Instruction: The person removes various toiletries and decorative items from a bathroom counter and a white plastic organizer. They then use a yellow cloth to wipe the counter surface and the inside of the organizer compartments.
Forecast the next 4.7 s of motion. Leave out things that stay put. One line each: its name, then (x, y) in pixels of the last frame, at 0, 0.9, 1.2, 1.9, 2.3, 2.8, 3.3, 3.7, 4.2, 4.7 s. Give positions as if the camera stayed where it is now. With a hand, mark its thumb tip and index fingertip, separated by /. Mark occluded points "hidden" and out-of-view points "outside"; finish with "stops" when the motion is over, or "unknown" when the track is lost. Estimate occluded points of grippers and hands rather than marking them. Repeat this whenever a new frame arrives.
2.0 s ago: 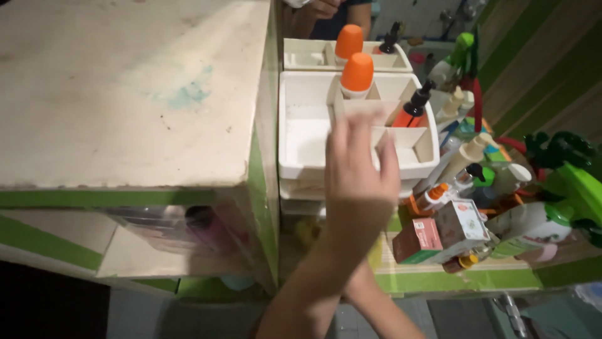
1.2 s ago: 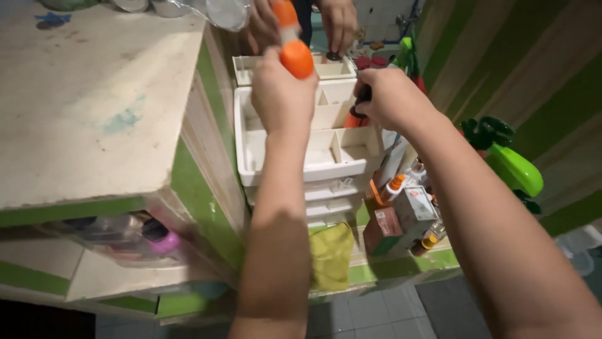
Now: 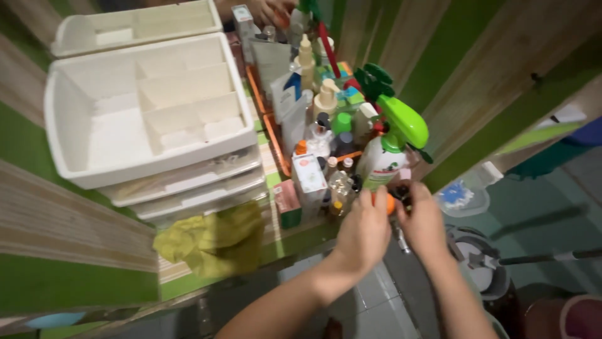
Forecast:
white roll-on bottle with orange cap: (387, 203) (375, 192) stops
yellow cloth: (213, 240) (213, 240) (213, 240) (213, 240) (213, 240) (213, 240) (255, 230) (200, 247) (9, 42) hidden
left hand: (385, 219)/(382, 188) (232, 232)/(223, 206) (152, 207)/(153, 199) (111, 178)/(114, 166) (103, 173)/(121, 165) (131, 175)/(130, 160) (244, 250)/(237, 227) (198, 255)/(183, 231) (148, 209)/(102, 188) (159, 210)/(134, 195)
right hand: (399, 203)/(403, 185) (250, 249)/(243, 234) (217, 264)/(203, 245) (245, 151)/(238, 129) (246, 146)/(250, 133) (289, 152)/(297, 117) (312, 247)/(310, 230) (218, 237)/(216, 217) (56, 90)/(38, 68) (88, 112)/(81, 93)

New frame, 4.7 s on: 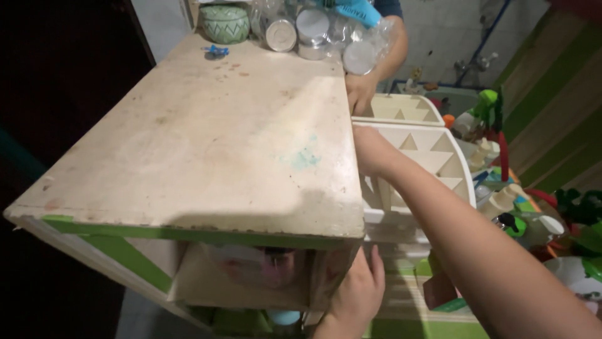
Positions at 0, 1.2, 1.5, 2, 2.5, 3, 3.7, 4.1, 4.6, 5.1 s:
yellow cloth: hidden hidden (356, 160) (385, 153) (418, 161) (395, 149) (434, 91) (403, 129) (414, 133) (438, 141)
left hand: (378, 250)/(358, 229) (387, 258)/(359, 209) (386, 263)/(355, 214) (396, 263)/(358, 219) (406, 246)/(357, 201) (400, 243)/(357, 204) stops
right hand: (335, 155)/(330, 140) (354, 159)/(355, 149) (365, 178)/(364, 174) (414, 162)/(401, 147) (439, 187)/(435, 176) (398, 177)/(403, 178) (441, 121)/(441, 120) (385, 146)/(397, 159) (384, 148)/(386, 158) (373, 150)/(390, 153)

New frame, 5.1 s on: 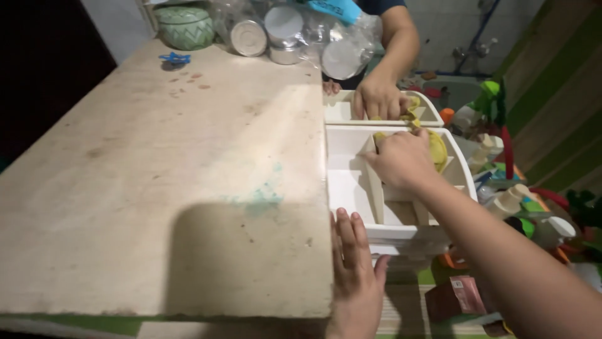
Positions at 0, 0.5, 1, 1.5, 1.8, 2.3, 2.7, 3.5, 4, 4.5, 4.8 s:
yellow cloth: (431, 149) (421, 105) (437, 136) (455, 143) (431, 129) (448, 158) (421, 164) (422, 189) (413, 181) stops
left hand: (391, 259)/(351, 219) (386, 262)/(348, 218) (384, 263)/(342, 219) (386, 256)/(341, 216) (388, 256)/(342, 216) (391, 255)/(344, 214) (391, 255)/(351, 211) (370, 258)/(354, 211) (366, 249)/(356, 209) (362, 248)/(353, 211) (368, 253)/(355, 210)
right hand: (364, 156)/(383, 158) (435, 96)/(432, 106) (391, 146)/(428, 170) (391, 151)/(416, 172) (405, 136)/(407, 146) (398, 179)/(432, 194) (376, 162)/(387, 183) (383, 218)/(404, 214) (383, 209)/(392, 216) (373, 231)/(402, 220) (372, 212)/(392, 217)

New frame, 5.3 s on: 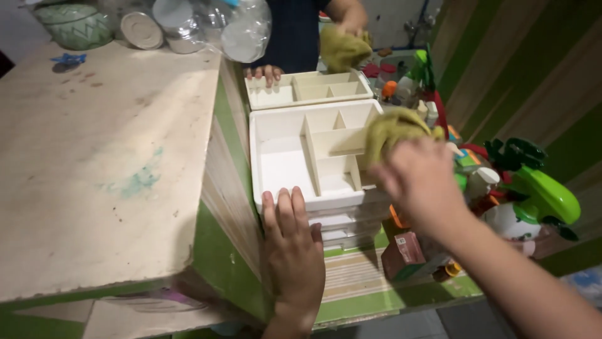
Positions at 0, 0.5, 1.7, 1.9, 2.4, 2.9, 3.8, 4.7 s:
yellow cloth: (397, 134) (381, 154) (382, 167) (377, 172) (372, 176) (390, 175) (359, 171) (381, 132)
left hand: (319, 223)/(295, 188) (325, 223)/(292, 191) (324, 231)/(296, 193) (325, 233)/(297, 193) (325, 230)/(296, 194) (322, 232)/(297, 193) (309, 232)/(298, 194) (325, 229)/(300, 190)
right hand: (379, 166)/(385, 162) (354, 185)/(366, 187) (387, 190)/(381, 175) (381, 194)/(377, 179) (373, 195)/(373, 181) (390, 183)/(384, 176) (314, 199)/(329, 185) (340, 142)/(364, 157)

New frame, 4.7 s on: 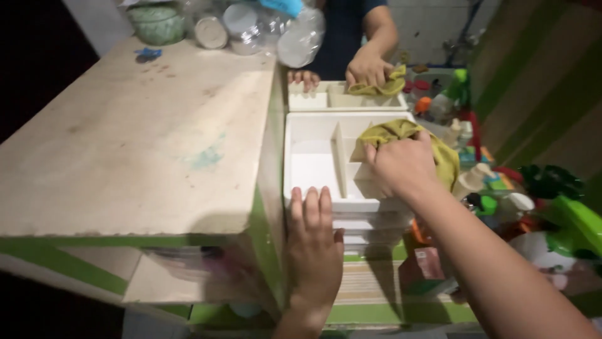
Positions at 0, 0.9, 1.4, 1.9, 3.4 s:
yellow cloth: (409, 143) (388, 157) (384, 164) (382, 165) (377, 143)
left hand: (343, 231)/(324, 189) (343, 229)/(324, 193) (342, 231)/(323, 189) (338, 229)/(323, 189) (331, 233)/(321, 194)
right hand: (367, 149)/(389, 167) (364, 196)/(365, 189) (366, 202)/(367, 201) (371, 198)/(368, 195) (327, 151)/(333, 149)

